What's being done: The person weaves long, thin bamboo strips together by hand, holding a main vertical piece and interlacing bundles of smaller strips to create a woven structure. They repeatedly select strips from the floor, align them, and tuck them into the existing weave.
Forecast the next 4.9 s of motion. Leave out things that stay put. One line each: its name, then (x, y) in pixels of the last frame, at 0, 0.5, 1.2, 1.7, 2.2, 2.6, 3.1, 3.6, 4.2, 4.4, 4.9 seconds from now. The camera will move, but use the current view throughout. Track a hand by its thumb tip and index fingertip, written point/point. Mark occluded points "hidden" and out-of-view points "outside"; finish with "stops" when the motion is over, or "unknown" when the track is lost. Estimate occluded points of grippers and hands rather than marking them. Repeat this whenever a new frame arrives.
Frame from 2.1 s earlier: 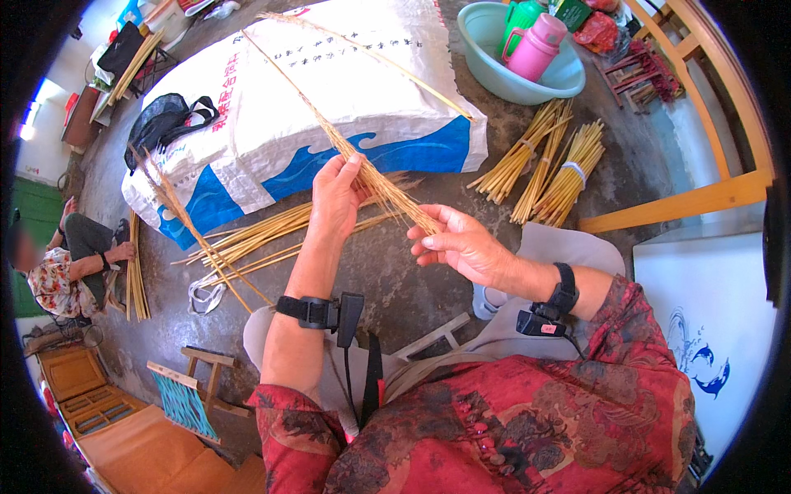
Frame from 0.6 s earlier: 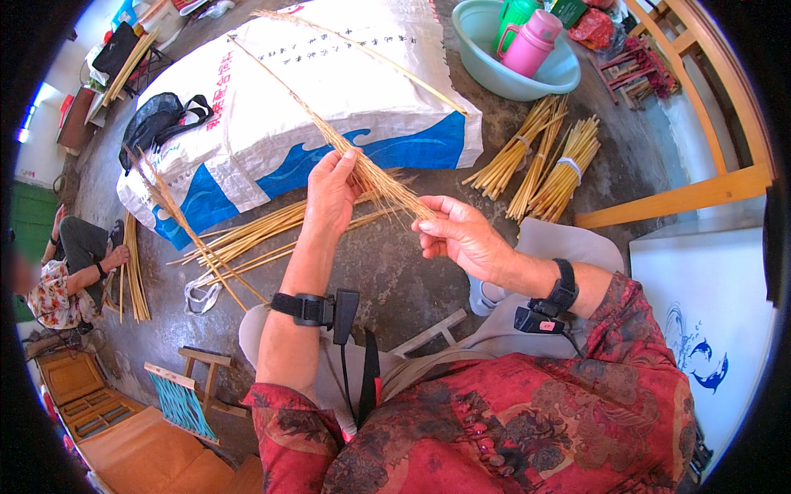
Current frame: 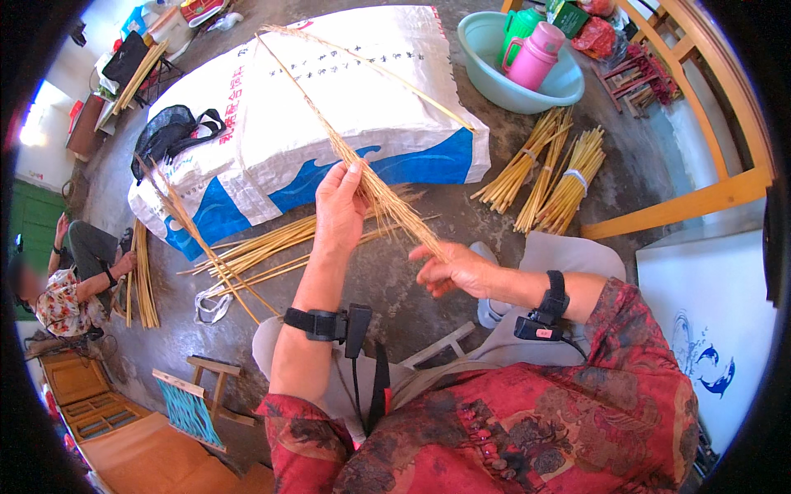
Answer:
long straw stalk with feathery head: (345, 149) (338, 168) (325, 166) (325, 170) (325, 171) (334, 172) stops
left hand: (359, 165)/(369, 165) (350, 186)/(363, 180) (371, 233)/(377, 230) (377, 240)/(380, 241) (376, 232)/(383, 229) (378, 229)/(383, 228) (382, 229)/(389, 224) (384, 232)/(392, 228) (385, 235)/(391, 228) stops
right hand: (424, 275)/(415, 263) (422, 228)/(412, 243) (397, 263)/(401, 260) (390, 247)/(385, 244) (399, 225)/(393, 223) (402, 226)/(396, 224) (407, 234)/(395, 228) (410, 242)/(397, 234) (407, 232)/(396, 229) (403, 239)/(394, 228) (409, 241)/(394, 235)

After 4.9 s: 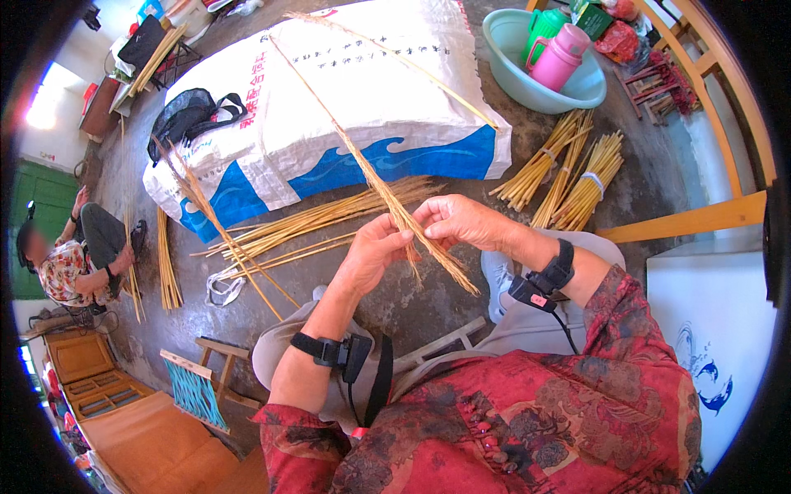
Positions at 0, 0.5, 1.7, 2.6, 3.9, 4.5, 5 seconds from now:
long straw stalk with feathery head: (361, 161) (360, 158) (356, 178) (437, 159) (371, 44) stops
long straw stalk with feathery head: (404, 61) (404, 61) (404, 61) (404, 61) (404, 61) (358, 36) (359, 40)
left hand: (409, 230)/(413, 225) (393, 211)/(406, 205) (364, 183)/(375, 180) (322, 208)/(316, 203) (356, 226)/(347, 212) (365, 233)/(357, 222) (376, 211)/(369, 197)
right hand: (429, 234)/(413, 228) (428, 246)/(415, 242) (415, 272)/(415, 272) (559, 145)/(557, 129) (448, 85)/(451, 84) (448, 91)/(450, 87) (473, 95)/(468, 82)

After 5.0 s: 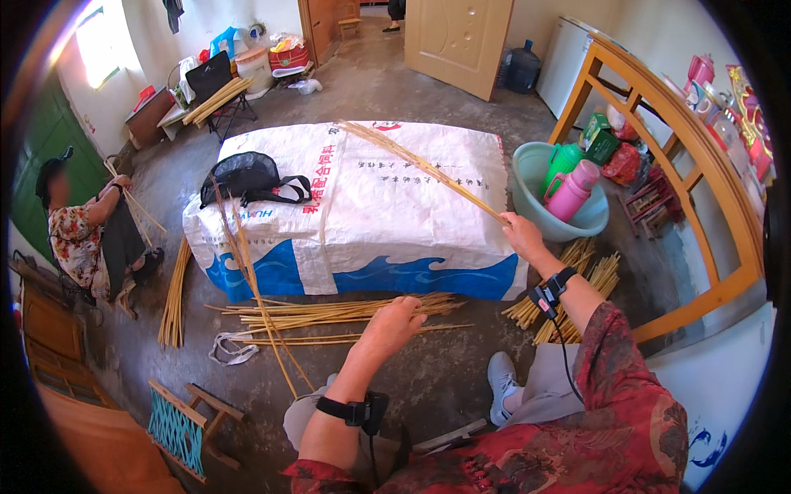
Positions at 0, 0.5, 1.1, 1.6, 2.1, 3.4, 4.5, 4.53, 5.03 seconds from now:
long straw stalk with feathery head: (433, 172) (433, 169) (458, 198) stops
long straw stalk with feathery head: (428, 167) (428, 165) (452, 191) stops
long straw stalk with feathery head: hidden hidden hidden hidden hidden hidden (473, 287) (479, 286) (455, 231)
left hand: (422, 316)/(415, 304) (402, 322)/(395, 312) (366, 299)/(357, 290) (365, 320)/(357, 311) (394, 362)/(387, 353) (395, 369)/(387, 360) (421, 330)/(418, 307) (424, 325)/(422, 298) (458, 302)/(457, 305)
right hand: (505, 228)/(502, 216) (490, 235)/(491, 220) (444, 248)/(436, 239) (434, 328)/(432, 327) (413, 305)/(408, 299) (416, 321)/(414, 319) (499, 286)/(498, 284) (508, 280)/(507, 278) (548, 239)/(531, 212)

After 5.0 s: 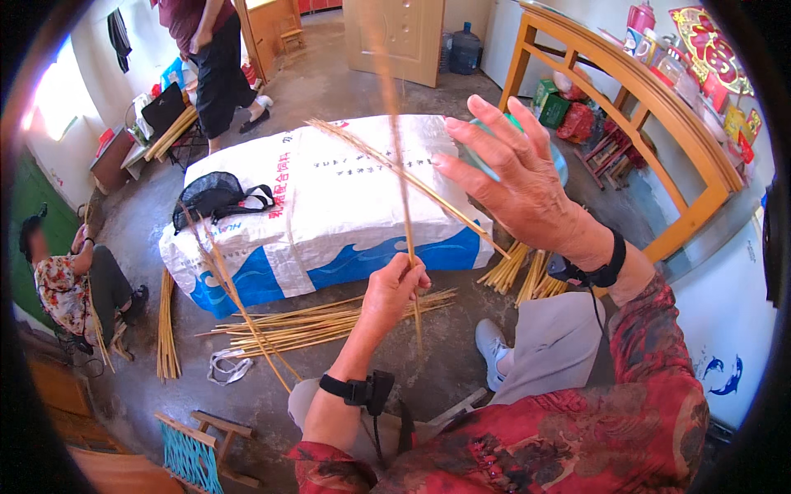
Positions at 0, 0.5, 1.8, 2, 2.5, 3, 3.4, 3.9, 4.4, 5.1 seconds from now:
long straw stalk with feathery head: (404, 204) (380, 217) (460, 220) (455, 202) (458, 196) (462, 215) (478, 214) (476, 219) (476, 210) (467, 205)
left hand: (420, 269)/(420, 273) (421, 270)/(427, 262) (437, 271)/(449, 272) (441, 264)/(455, 268) (437, 253)/(448, 256) (454, 273)/(459, 272) (457, 297)/(461, 291) (438, 293)/(443, 294) (440, 300)/(444, 301) (442, 318)/(441, 323)
right hand: (478, 183)/(451, 160) (387, 238)/(376, 226) (491, 203)/(486, 175) (454, 219)/(443, 213) (451, 196)/(452, 203) (461, 194)/(452, 200) (480, 183)/(472, 186) (481, 183)/(473, 185) (476, 181)/(476, 187) (465, 188)/(464, 191)

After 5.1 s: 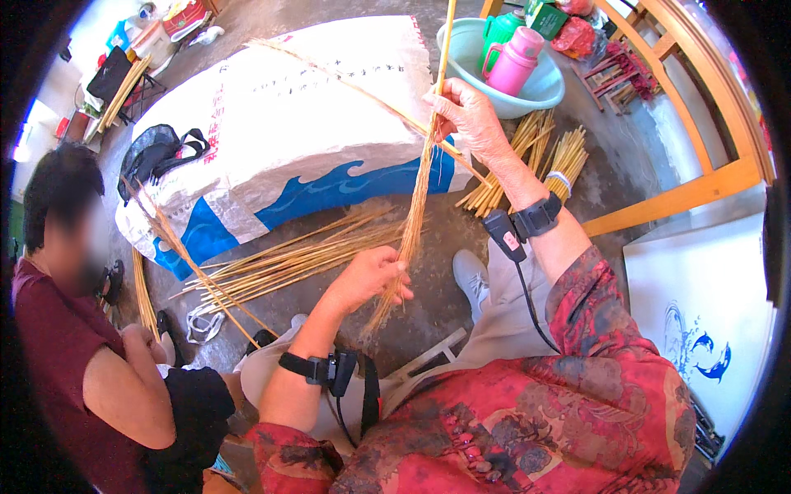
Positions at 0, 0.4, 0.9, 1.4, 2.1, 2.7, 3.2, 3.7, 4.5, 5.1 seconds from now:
long straw stalk with feathery head: (434, 121) (420, 127) (403, 138) (439, 124) (436, 116) (445, 142) (430, 210) (410, 204) (405, 209) (405, 213)
left hand: (406, 265)/(407, 268) (408, 225)/(412, 208) (410, 227)/(418, 238) (402, 249)/(409, 261) (386, 231)/(397, 233) (358, 205)/(382, 202) (330, 193)/(350, 191) (318, 185)/(331, 188) (290, 197)/(293, 179) (245, 202)/(245, 190)
right hand: (430, 99)/(430, 102) (412, 121)/(414, 125) (395, 144)/(397, 144) (434, 108)/(436, 111) (435, 113)/(429, 108) (418, 151)/(405, 153) (415, 205)/(390, 196) (398, 236)/(390, 225) (413, 213)/(406, 211) (416, 215)/(406, 217)

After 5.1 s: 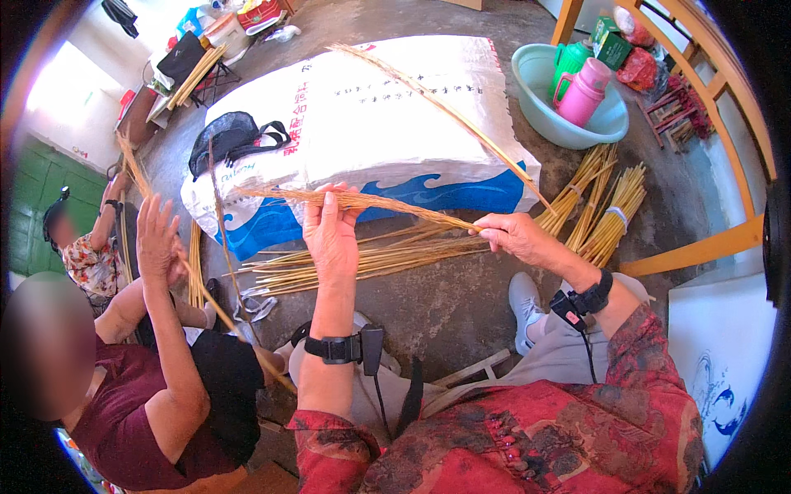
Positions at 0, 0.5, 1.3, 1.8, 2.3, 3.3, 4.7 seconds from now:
long straw stalk with feathery head: (476, 228) (479, 233) (483, 240) (481, 222) (476, 233) (448, 226) (439, 225)
left hand: (328, 197)/(329, 185) (289, 198)/(288, 185) (261, 207)/(264, 195) (256, 213)/(263, 207) (258, 221)/(267, 214) (360, 219)/(366, 207) (419, 221)/(421, 218)
right hand: (485, 232)/(475, 233) (495, 239)/(485, 239) (495, 245)/(483, 246) (502, 232)/(493, 220) (499, 240)/(490, 228) (460, 232)/(451, 227) (443, 220)/(438, 232)

